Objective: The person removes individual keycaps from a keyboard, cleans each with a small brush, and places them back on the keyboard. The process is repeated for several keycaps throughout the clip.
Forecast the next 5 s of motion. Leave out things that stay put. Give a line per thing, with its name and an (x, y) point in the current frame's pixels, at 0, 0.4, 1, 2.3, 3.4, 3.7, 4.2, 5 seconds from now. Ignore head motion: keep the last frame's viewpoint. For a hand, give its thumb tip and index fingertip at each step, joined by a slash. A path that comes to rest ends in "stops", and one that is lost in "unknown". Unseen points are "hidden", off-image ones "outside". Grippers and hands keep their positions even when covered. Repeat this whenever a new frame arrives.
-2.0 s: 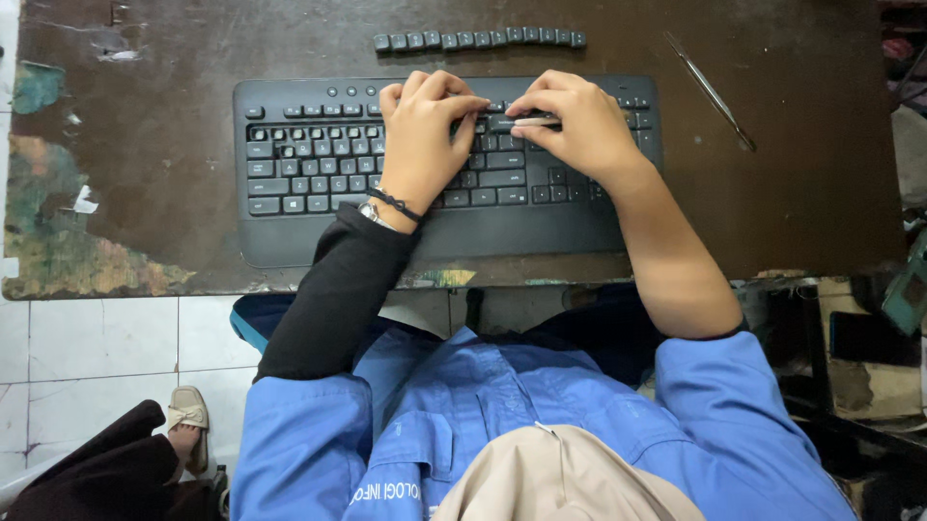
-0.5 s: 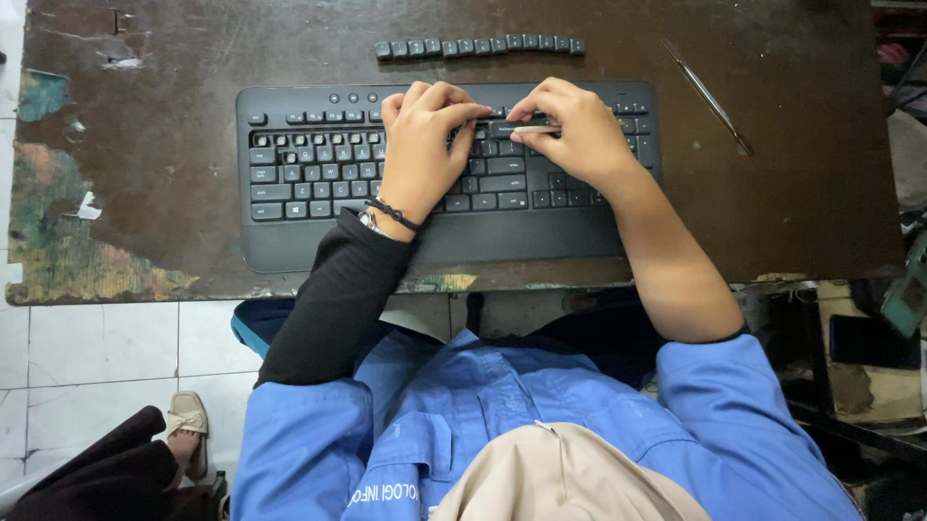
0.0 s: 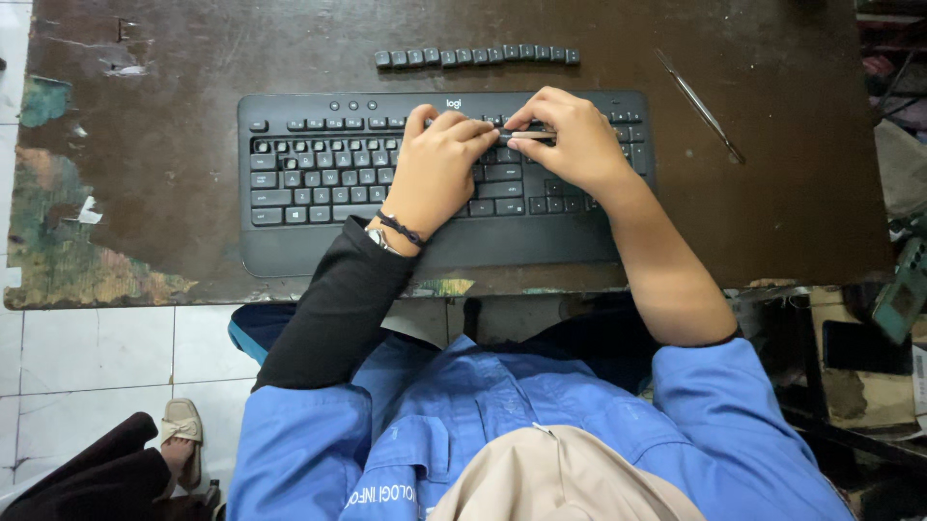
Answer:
small white-handled brush: (547, 135) (540, 130) (559, 155) (583, 124) (625, 39) (587, 113) (623, 81) (624, 66)
black keycap: hidden hidden hidden hidden (605, 38) (534, 80) (512, 61) (530, 81)
left hand: (466, 153)/(497, 136) (477, 151)/(497, 140) (481, 155)/(496, 140) (458, 149)/(483, 137) (512, 85)/(522, 53) (531, 73)/(541, 52) (511, 65)/(514, 39) (525, 90)/(530, 62)
right hand: (512, 142)/(510, 128) (514, 141)/(514, 127) (501, 160)/(508, 141) (541, 124)/(525, 127) (600, 47)/(602, 30) (532, 96)/(531, 65) (687, 56)/(582, 53) (639, 45)/(583, 76)

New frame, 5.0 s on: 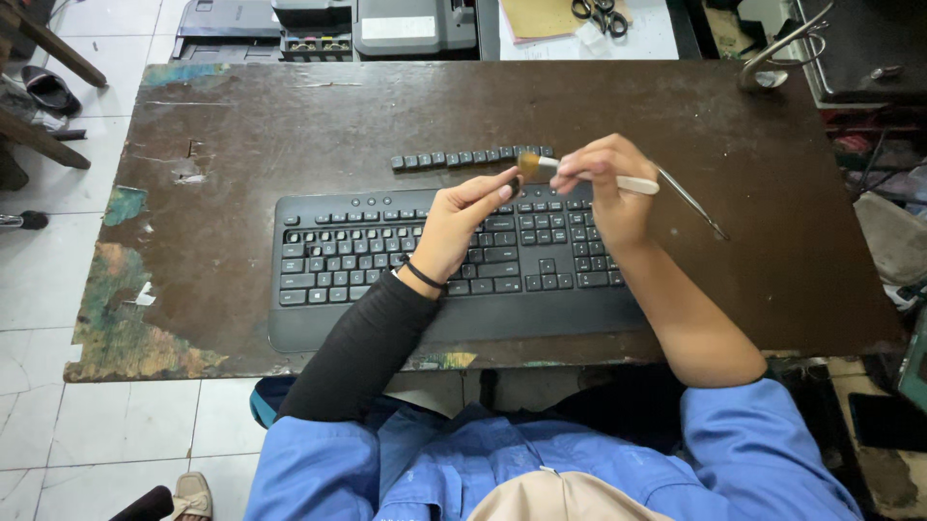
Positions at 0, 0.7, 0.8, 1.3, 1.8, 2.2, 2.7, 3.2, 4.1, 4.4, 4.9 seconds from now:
small white-handled brush: (588, 175) (586, 182) (583, 203) (605, 174) (573, 201) (578, 201) (574, 194) (582, 192) (578, 194) (582, 186) (581, 181)
right hand: (595, 162)/(557, 181) (611, 165)/(562, 188) (594, 166)/(561, 214) (640, 143)/(587, 178) (573, 167)/(550, 210) (582, 181)/(553, 206) (577, 173)/(550, 201) (593, 172)/(557, 193) (590, 170)/(552, 202) (579, 174)/(558, 188) (567, 170)/(558, 182)

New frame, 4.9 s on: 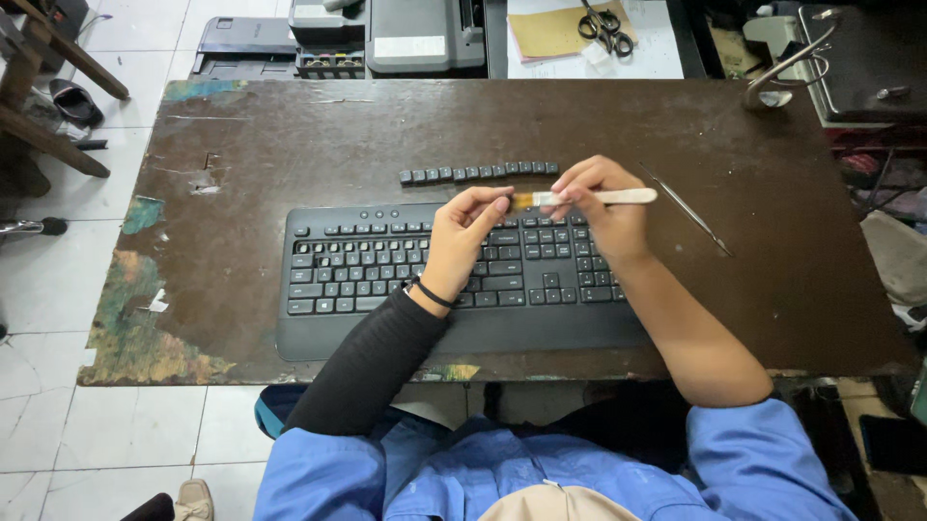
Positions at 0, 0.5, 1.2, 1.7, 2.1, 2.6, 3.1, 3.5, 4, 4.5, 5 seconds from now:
small white-handled brush: (584, 198) (596, 183) (569, 214) (564, 215) (561, 220) (563, 214) (557, 221) (571, 214) (588, 190) (579, 211) (579, 213)
black keycap: (510, 200) (514, 201) (509, 199) (509, 205) (512, 211) (509, 204) (508, 204) (514, 202) (507, 205) (515, 211) (521, 219)
left hand: (505, 199)/(509, 187) (512, 202)/(516, 183) (501, 199)/(511, 177) (505, 204)/(518, 181) (511, 217)/(518, 187) (511, 214)/(515, 182) (512, 214)/(514, 182) (511, 207)/(516, 188) (512, 218)/(509, 171) (518, 222)/(515, 188) (524, 230)/(524, 200)
right hand: (569, 188)/(562, 199) (587, 162)/(577, 179) (548, 216)/(544, 225) (545, 203)/(546, 223) (540, 208)/(539, 227) (546, 199)/(544, 221) (541, 209)/(540, 227) (556, 201)/(551, 221) (553, 192)/(573, 198) (547, 201)/(569, 210) (541, 206)/(563, 216)

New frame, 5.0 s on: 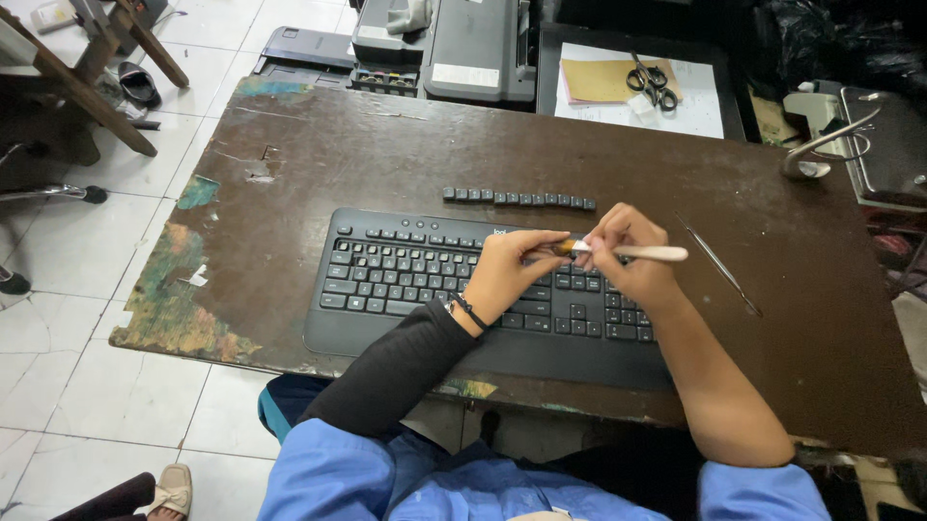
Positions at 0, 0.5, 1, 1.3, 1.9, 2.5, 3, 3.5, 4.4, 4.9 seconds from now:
right hand: (585, 239)/(605, 251) (579, 245)/(599, 261) (591, 232)/(609, 246) (590, 233)/(606, 248) (599, 225)/(611, 239) (579, 238)/(595, 250) (570, 248)/(586, 256) (579, 236)/(595, 244) (580, 236)/(596, 244) (570, 243)/(589, 247)

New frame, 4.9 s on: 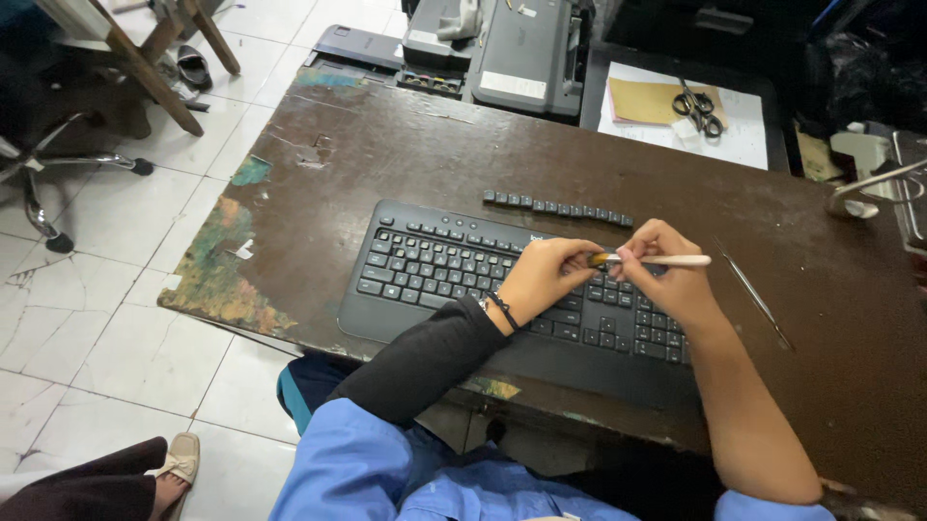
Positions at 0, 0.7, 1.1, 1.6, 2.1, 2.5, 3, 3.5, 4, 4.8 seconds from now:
small white-handled brush: (649, 260) (672, 251) (666, 257) (655, 258) (679, 252) (647, 263) stops
left hand: (594, 277)/(600, 251) (596, 272)/(600, 247) (597, 270)/(600, 245) (592, 260)/(600, 234) stops
right hand: (611, 256)/(630, 261) (628, 243)/(631, 242) (619, 250)/(621, 248) (609, 251)/(613, 248) (628, 238)/(631, 239) (602, 259)/(608, 260) (610, 259)/(618, 263) (603, 258)/(608, 259) stops

